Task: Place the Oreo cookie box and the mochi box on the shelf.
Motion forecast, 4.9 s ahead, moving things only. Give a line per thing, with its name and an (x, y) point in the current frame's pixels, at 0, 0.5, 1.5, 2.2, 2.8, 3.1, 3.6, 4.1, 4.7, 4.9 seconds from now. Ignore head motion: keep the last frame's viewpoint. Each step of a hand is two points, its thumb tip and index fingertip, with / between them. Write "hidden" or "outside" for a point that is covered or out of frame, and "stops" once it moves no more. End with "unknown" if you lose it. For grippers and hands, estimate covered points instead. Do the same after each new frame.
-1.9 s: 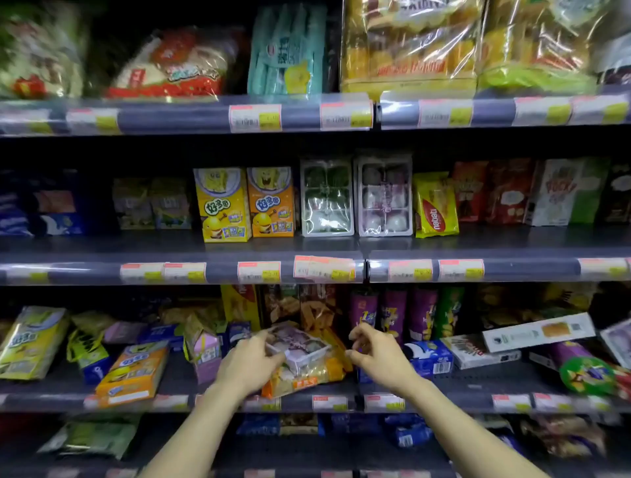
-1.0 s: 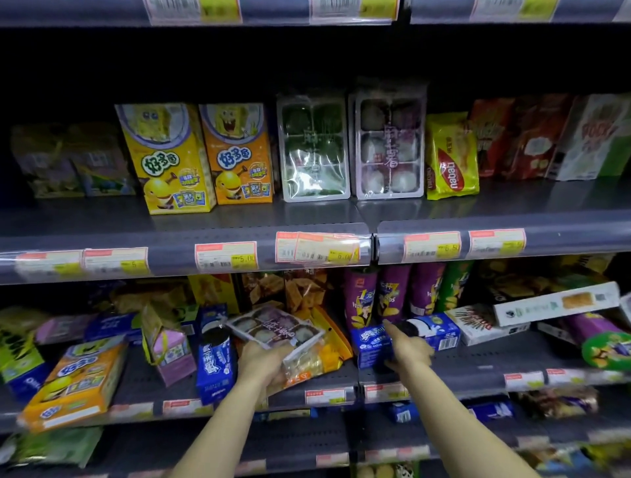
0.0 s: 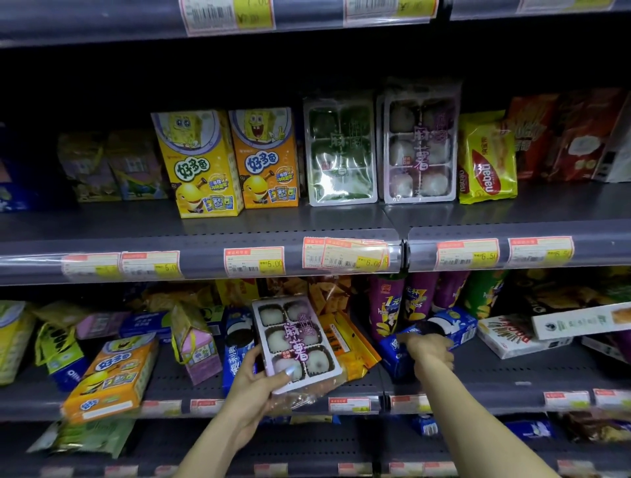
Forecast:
purple mochi box: (296, 343) (303, 345) (339, 374) (363, 363) (323, 219) (319, 206) (307, 202) (374, 147) (415, 158) (420, 157)
blue Oreo box: (429, 340) (440, 338) (493, 371) (582, 326) (499, 185) (478, 185) (460, 199) (541, 184) (555, 197) (550, 197)
left hand: (295, 374)/(273, 343) (296, 378)/(277, 344) (325, 424)/(310, 370) (341, 430)/(325, 337) (315, 273)/(290, 209) (322, 269)/(281, 196) (309, 248)/(273, 187) (350, 186)/(343, 145) (401, 193)/(373, 162) (405, 185)/(375, 157)
right hand: (397, 334)/(451, 349) (402, 333)/(454, 357) (450, 369)/(444, 355) (564, 322)/(524, 295) (536, 177)/(579, 163) (511, 184)/(527, 178) (510, 213)/(514, 182) (605, 199)/(605, 181) outside/(620, 189) outside/(612, 187)

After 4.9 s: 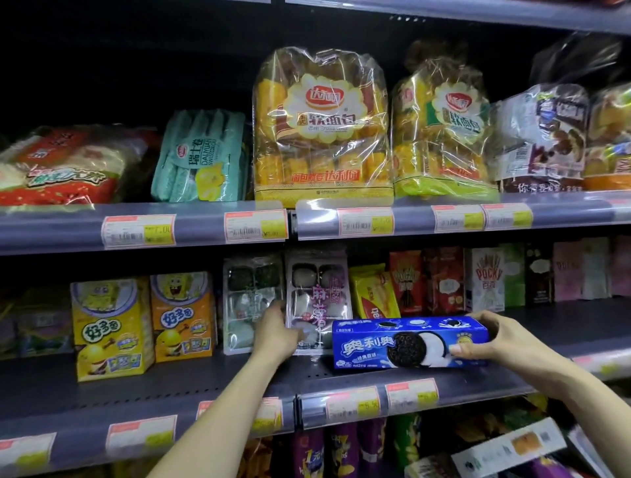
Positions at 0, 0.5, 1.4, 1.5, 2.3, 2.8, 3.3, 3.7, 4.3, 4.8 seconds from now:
purple mochi box: (318, 306) (324, 299) (330, 294) (333, 295) (340, 303) (340, 303) hidden hidden hidden hidden
blue Oreo box: (410, 344) (401, 345) (396, 344) (396, 344) (341, 350) (92, 374) outside outside outside outside
left hand: (308, 331)/(284, 305) (312, 326)/(294, 314) (319, 321)/(308, 314) (322, 320)/(310, 315) (186, 362)/(184, 354) outside outside outside outside outside
right hand: (459, 368)/(453, 332) (444, 363)/(445, 334) (436, 356)/(440, 333) (435, 356)/(440, 332) (388, 372)/(389, 333) (134, 387)/(181, 359) outside/(21, 351) outside outside outside

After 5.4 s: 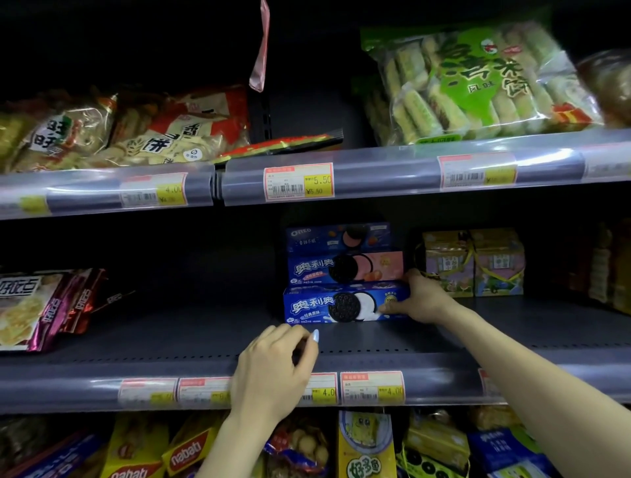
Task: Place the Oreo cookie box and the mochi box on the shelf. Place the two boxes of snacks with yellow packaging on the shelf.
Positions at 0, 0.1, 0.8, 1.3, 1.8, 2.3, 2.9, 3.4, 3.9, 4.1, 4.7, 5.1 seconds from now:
yellow SpongeBob snack box: (366, 451) (366, 451) (366, 451) (366, 451) (365, 474) (381, 470) outside (580, 463) outside outside outside outside
orange SpongeBob snack box: (527, 471) (527, 471) (527, 471) (527, 471) outside outside outside outside outside outside outside outside
left hand: (313, 335)/(310, 350) (313, 335)/(309, 351) (320, 344)/(314, 335) outside/(345, 454) outside outside/(348, 469) outside outside/(535, 447) outside outside outside outside
right hand: (378, 307)/(399, 278) (378, 307)/(401, 279) (406, 309)/(422, 294) (537, 471)/(543, 460) outside outside outside/(531, 477) outside outside outside outside outside

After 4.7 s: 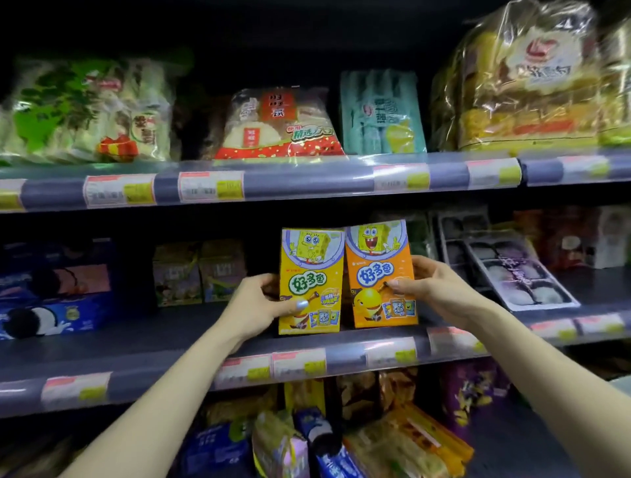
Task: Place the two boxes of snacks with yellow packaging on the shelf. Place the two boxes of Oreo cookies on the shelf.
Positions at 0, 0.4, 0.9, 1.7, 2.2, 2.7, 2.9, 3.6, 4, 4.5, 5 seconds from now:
orange SpongeBob snack box: (381, 273) (379, 270) (366, 269) stops
green and blue matcha Oreo box: (222, 443) (222, 443) (222, 443) (222, 443) (222, 443) (222, 443) (222, 443) (231, 440) (237, 439) (228, 423) (180, 419)
blue Oreo box: (327, 446) (327, 446) (327, 446) (327, 446) (327, 446) (327, 446) (327, 446) (325, 460) (329, 451) (333, 431) (292, 444)
left hand: (308, 304)/(298, 288) (314, 301)/(289, 285) (312, 300)/(287, 285) (305, 298)/(284, 283) (287, 295)/(265, 265) (223, 423)/(224, 408) (222, 450)/(225, 427) outside/(218, 438) outside/(209, 420) (198, 460)/(195, 421) (123, 476)/(121, 425)
right hand: (383, 290)/(387, 268) (386, 282)/(387, 264) (369, 282)/(374, 262) (366, 277)/(373, 263) (383, 277)/(404, 265) (330, 430)/(344, 420) (321, 463)/(342, 425) outside/(349, 443) (333, 468)/(359, 433) (339, 449)/(358, 429) (298, 464)/(320, 435)

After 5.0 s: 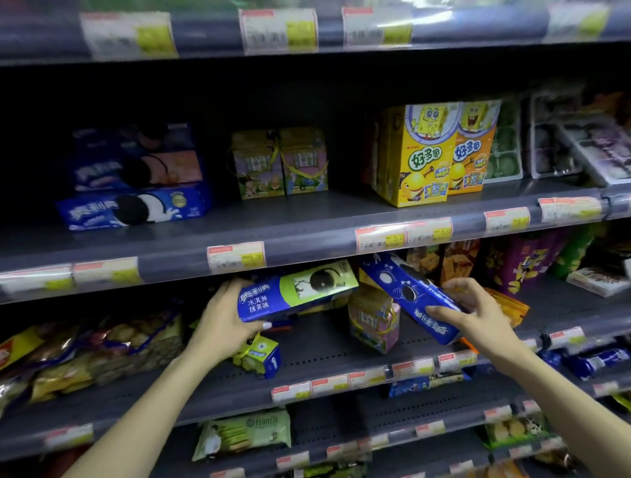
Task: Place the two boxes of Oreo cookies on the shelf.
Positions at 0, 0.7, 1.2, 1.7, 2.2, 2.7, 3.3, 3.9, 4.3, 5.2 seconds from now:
green and blue matcha Oreo box: (297, 290) (232, 333) (91, 279) outside outside outside outside outside outside outside
blue Oreo box: (414, 298) (369, 321) (295, 308) (182, 221) (151, 200) (149, 194) (92, 206) (130, 203) (161, 189) (157, 196)
left hand: (270, 328)/(255, 292) (187, 388)/(172, 329) (32, 355)/(15, 284) outside outside outside outside outside outside outside
right hand: (428, 308)/(440, 289) (398, 339)/(407, 311) (324, 324)/(342, 284) (211, 244)/(227, 199) (178, 221)/(183, 180) (153, 206)/(177, 185) (28, 219)/(117, 185) (97, 187)/(151, 172) (134, 190)/(190, 170) (162, 192)/(212, 168)

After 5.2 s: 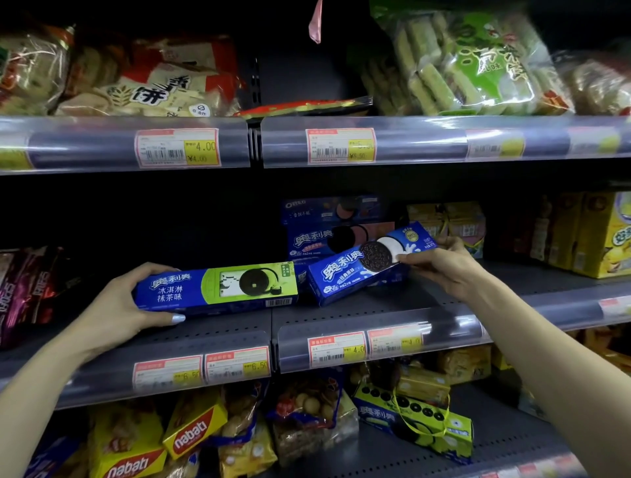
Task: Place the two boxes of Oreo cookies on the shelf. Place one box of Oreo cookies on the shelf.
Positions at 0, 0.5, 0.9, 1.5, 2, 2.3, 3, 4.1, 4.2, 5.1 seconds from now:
green and blue matcha Oreo box: (217, 289) (207, 286) (208, 287) (208, 288) (204, 294) (207, 298) (202, 298) (213, 294) stops
blue Oreo box: (373, 262) (367, 279) (357, 280) (354, 282) (346, 282) (349, 282) stops
left hand: (189, 328)/(184, 274) (183, 324)/(174, 270) (172, 327)/(172, 271) (174, 327)/(173, 275) (179, 321)/(169, 272) (174, 318)/(167, 271) (159, 292)/(160, 267) (174, 298)/(185, 272) (175, 297)/(185, 271) (164, 281)/(162, 258)
right hand: (397, 260)/(427, 239) (391, 280)/(413, 252) (380, 279)/(405, 248) (377, 281)/(401, 251) (353, 292)/(385, 251) (358, 293)/(387, 252) (363, 290)/(387, 253) (361, 289)/(388, 253) (360, 290)/(388, 253) (365, 267)/(393, 229)

